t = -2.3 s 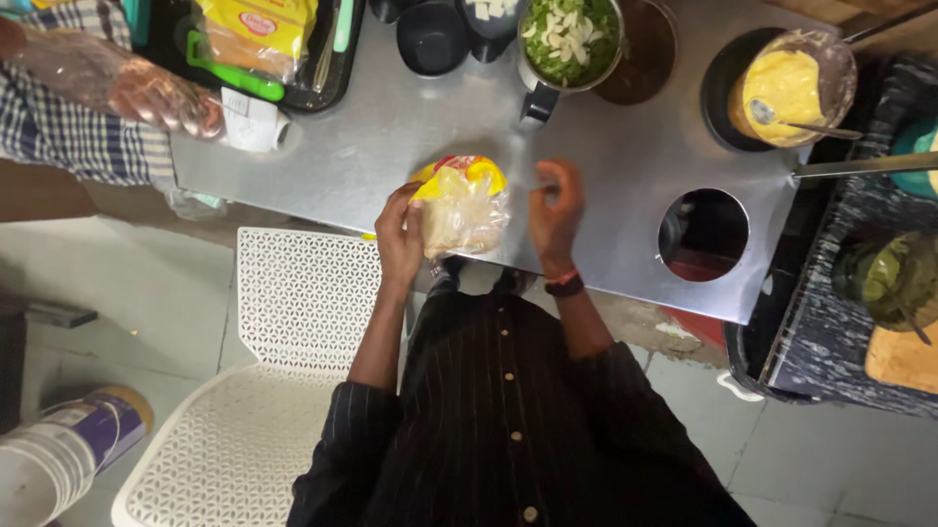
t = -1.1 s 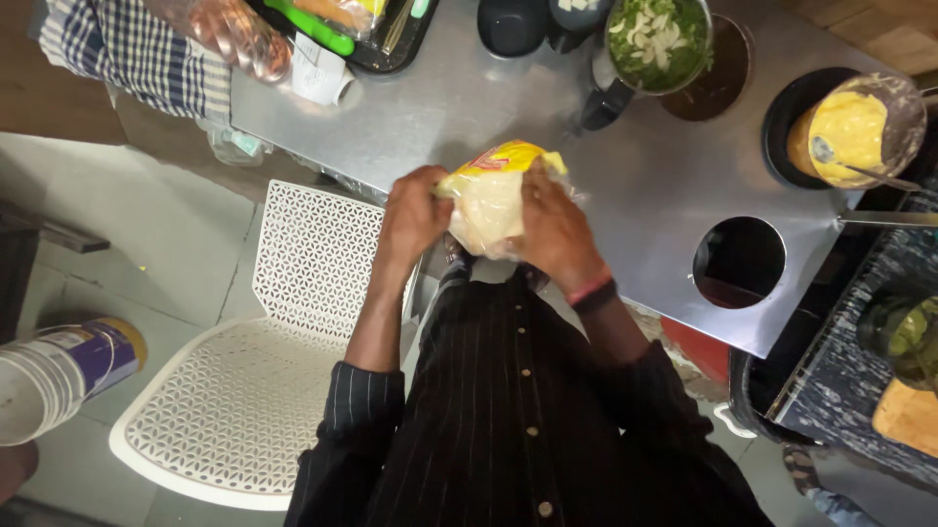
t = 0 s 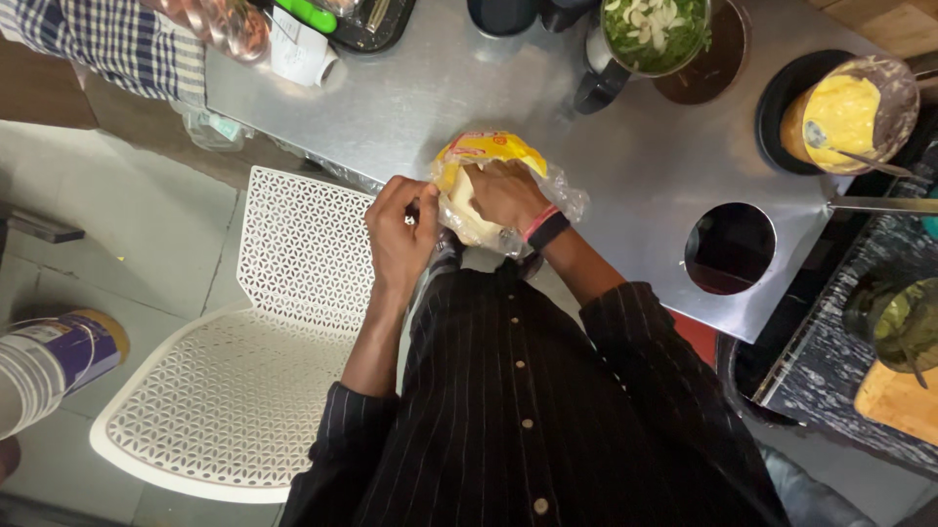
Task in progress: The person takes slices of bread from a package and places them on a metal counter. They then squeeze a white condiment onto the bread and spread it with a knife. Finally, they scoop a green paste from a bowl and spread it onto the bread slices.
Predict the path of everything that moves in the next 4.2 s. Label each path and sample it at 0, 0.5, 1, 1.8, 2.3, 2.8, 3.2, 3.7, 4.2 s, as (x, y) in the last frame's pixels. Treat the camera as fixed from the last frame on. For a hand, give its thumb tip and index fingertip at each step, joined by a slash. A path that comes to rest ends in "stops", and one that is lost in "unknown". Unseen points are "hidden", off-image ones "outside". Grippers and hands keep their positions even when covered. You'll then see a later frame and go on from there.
yellow and clear bread bag: (491, 183) (489, 196) (481, 187) (490, 209) (507, 219) (507, 214) (523, 210) (593, 228) (641, 263)
white bread slice: hidden hidden hidden hidden hidden (491, 221) (713, 228) (664, 231) (647, 232)
white bread slice: hidden hidden hidden hidden hidden hidden (717, 199) (638, 226) (683, 251)
left hand: (431, 186)/(431, 190) (438, 189)/(437, 194) (468, 209)/(467, 212) (438, 208)/(438, 207) (449, 205)/(446, 211) (458, 208)/(452, 215) (465, 193)/(458, 202) (595, 320)/(563, 229) (583, 279)/(577, 275)
right hand: (477, 200)/(468, 165) (494, 215)/(489, 200) (470, 205)/(471, 187) (489, 216)/(484, 199) (504, 223)/(503, 215) (502, 208)/(489, 191) (688, 282)/(741, 235) (635, 226)/(632, 218) (668, 247)/(678, 239)

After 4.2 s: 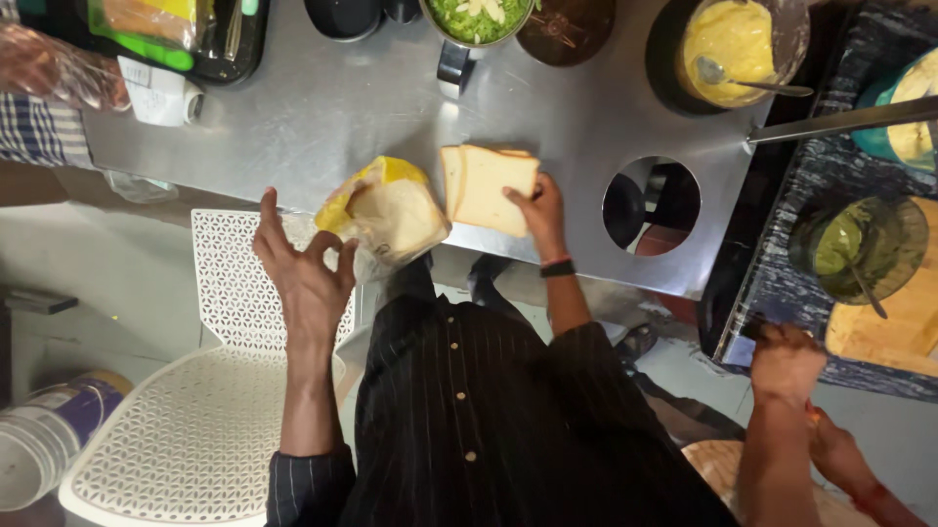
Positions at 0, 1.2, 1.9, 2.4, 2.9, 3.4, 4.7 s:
yellow and clear bread bag: (385, 215) (262, 128) (220, 102) outside outside stops
white bread slice: (454, 181) (408, 140) (408, 140) (408, 140) (408, 140) (408, 140) (375, 72)
white bread slice: hidden (456, 149) (456, 149) (456, 149) (456, 149) (482, 177) (485, 68)
white bread slice: (495, 189) (481, 145) (466, 53) (466, 53) (466, 53) (479, 79) outside
left hand: (352, 248)/(338, 246) (152, 119)/(123, 122) (64, 58)/(28, 67) outside (260, 12)/outside (475, 148)/(497, 102) (400, 150)/(403, 124)
right hand: (507, 189)/(520, 178) (539, 154)/(549, 147) (512, 141)/(517, 131) (525, 180)/(533, 174) (519, 197)/(531, 194) (433, 210)/(488, 167) (498, 143)/(490, 157)

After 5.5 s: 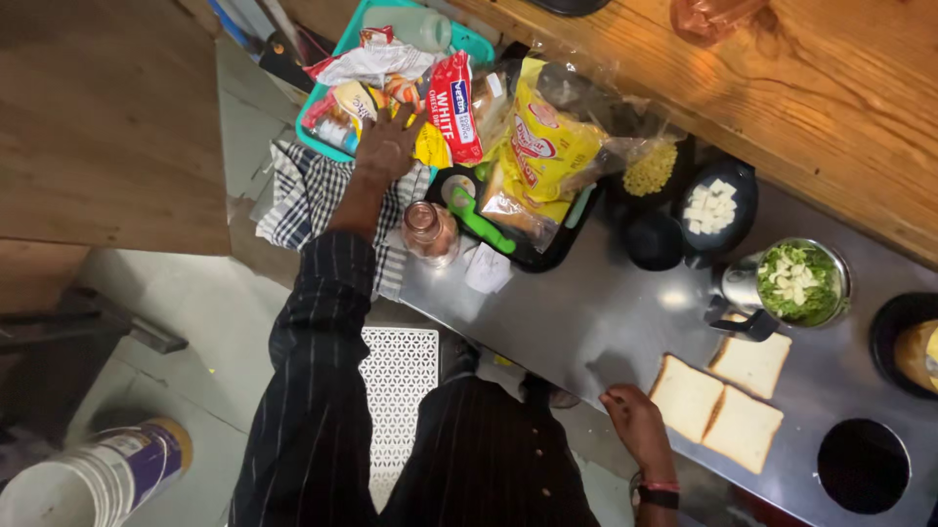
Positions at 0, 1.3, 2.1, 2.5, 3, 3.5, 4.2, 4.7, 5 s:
yellow condiment pouch: (393, 124) outside outside outside outside outside outside outside outside
left hand: (408, 156)/(425, 114) outside outside outside outside outside outside outside outside
right hand: (607, 395)/(614, 390) outside outside outside outside outside outside outside outside

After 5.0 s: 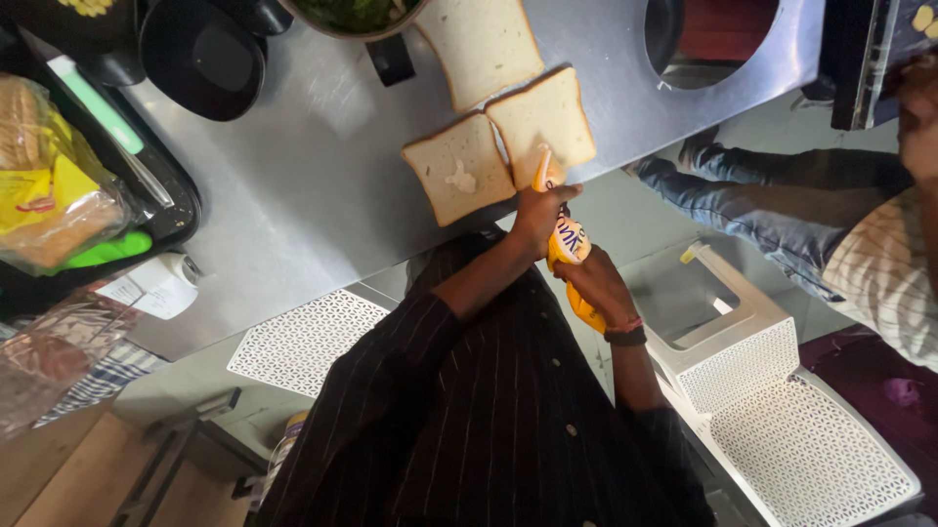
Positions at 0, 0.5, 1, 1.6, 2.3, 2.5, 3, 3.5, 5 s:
yellow condiment pouch: (566, 239) (569, 237) (572, 239) (568, 241) (572, 242) (550, 256) (536, 252) (530, 254) (543, 256)
left hand: (579, 186)/(565, 189) (572, 194)/(569, 197) (574, 199)/(570, 197) (587, 171)/(575, 186) (591, 209)/(589, 193) (565, 233)/(557, 220) (537, 218)/(535, 223) (526, 215)/(525, 210) (540, 195)/(527, 212)
right hand: (557, 264)/(556, 261) (559, 265)/(565, 257) (560, 264)/(571, 255) (551, 265)/(572, 245) (550, 269)/(575, 247) (540, 282)/(558, 254) (530, 278)/(544, 256) (528, 283)/(542, 255) (534, 280)/(555, 256)

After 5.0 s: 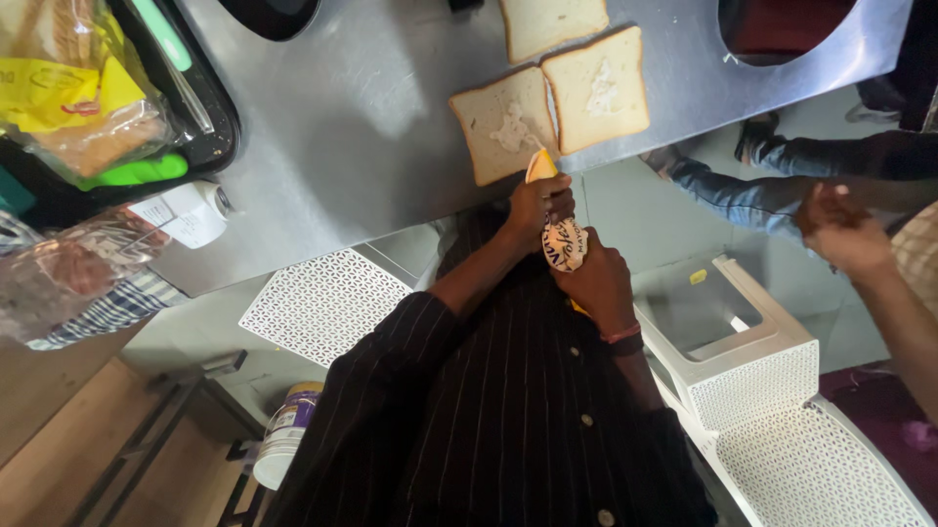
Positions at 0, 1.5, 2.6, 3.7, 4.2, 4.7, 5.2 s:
yellow condiment pouch: (561, 237) (556, 238) outside hidden hidden hidden hidden
left hand: (565, 176)/(549, 192) (529, 166)/(537, 183) outside (610, 408)/(635, 409) (602, 367)/(588, 361) (610, 458)/(596, 445) (590, 429)/(568, 417)
right hand: (550, 259)/(573, 238) (545, 267)/(553, 234) (445, 279)/(447, 248) (565, 444)/(558, 441) (566, 520)/(553, 524) outside outside

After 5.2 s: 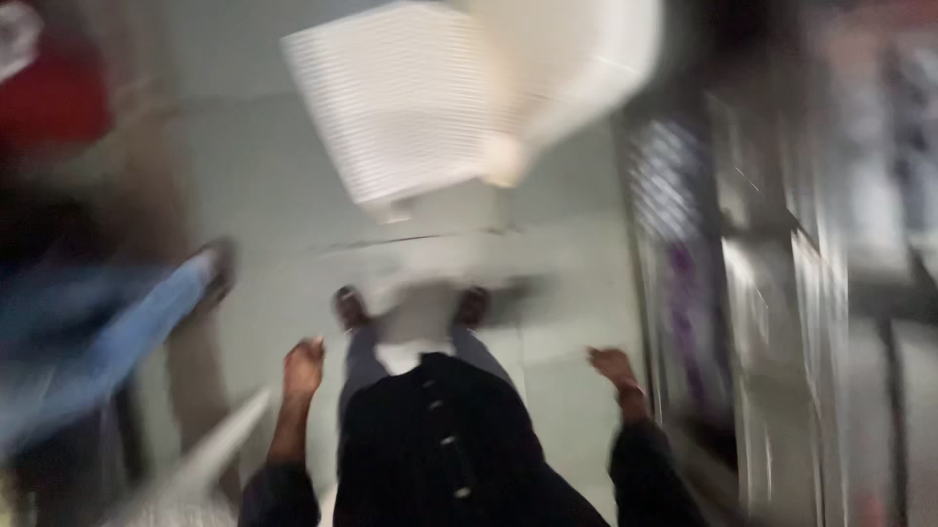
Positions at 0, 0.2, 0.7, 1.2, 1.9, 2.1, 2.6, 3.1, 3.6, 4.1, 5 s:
left hand: (323, 327)/(320, 346) (306, 389)/(278, 372) (402, 491)/(358, 484) (360, 459)/(346, 479) (153, 87)/(120, 97) (147, 93)/(125, 113) (161, 5)/(168, 46) outside outside/(201, 42) (233, 75)/(252, 100) (140, 246)/(159, 275)
right hand: (565, 337)/(560, 331) (581, 236)/(584, 239) (418, 255)/(412, 251) (389, 180)/(385, 172) outside outside outside outside outside outside outside

